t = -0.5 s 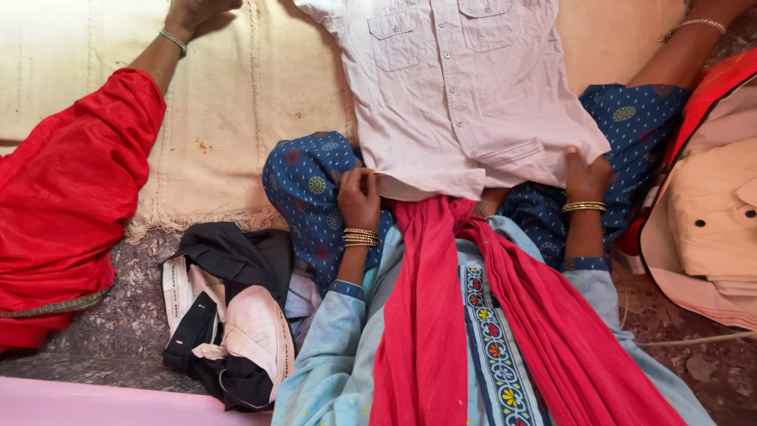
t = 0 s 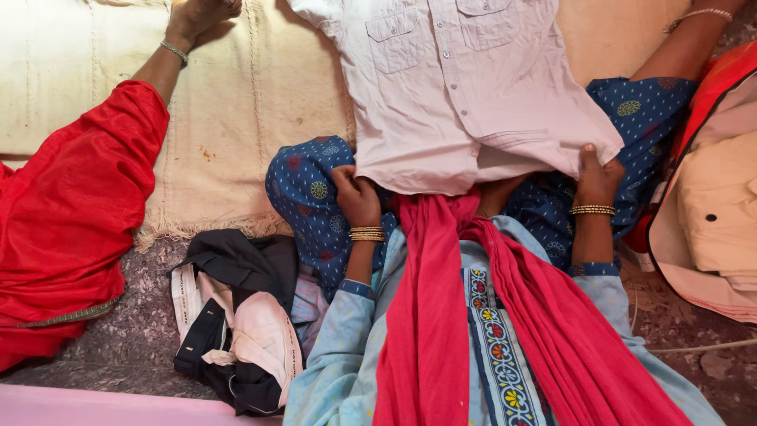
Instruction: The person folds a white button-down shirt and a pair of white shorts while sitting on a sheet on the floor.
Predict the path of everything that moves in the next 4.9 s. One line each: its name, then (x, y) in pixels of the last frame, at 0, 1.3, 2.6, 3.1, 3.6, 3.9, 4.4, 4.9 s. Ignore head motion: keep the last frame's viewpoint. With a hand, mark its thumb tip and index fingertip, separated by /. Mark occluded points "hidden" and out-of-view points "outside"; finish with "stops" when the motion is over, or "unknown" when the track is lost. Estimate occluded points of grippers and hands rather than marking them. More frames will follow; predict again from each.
white short-sleeved button-down shirt: (450, 65) (461, 92) (450, 116) (448, 105) (447, 106) (447, 103) (453, 101) (454, 101)
left hand: (359, 175)/(355, 170) (333, 212)/(340, 199) (457, 130)/(441, 113) (463, 132)/(436, 106) (462, 132)/(434, 105) (462, 133)/(435, 106) (465, 133)/(438, 106) (469, 130)/(440, 102)
right hand: (586, 148)/(582, 148) (599, 197)/(598, 189) (459, 145)/(477, 117) (589, 24)/(627, 10) (509, 44)/(535, 5) outside (516, 42)/(542, 3) (570, 31)/(614, 7)

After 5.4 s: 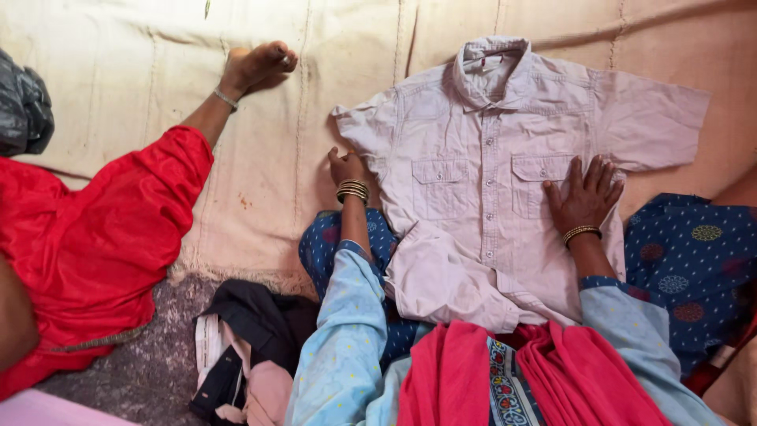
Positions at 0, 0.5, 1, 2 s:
left hand: (278, 46)/(293, 40) (300, 46)/(292, 52) (279, 42)/(296, 28) (284, 50)/(304, 41)
right hand: (547, 184)/(578, 158) (543, 183)/(573, 159) (547, 187)/(577, 163) (652, 133)/(692, 135)

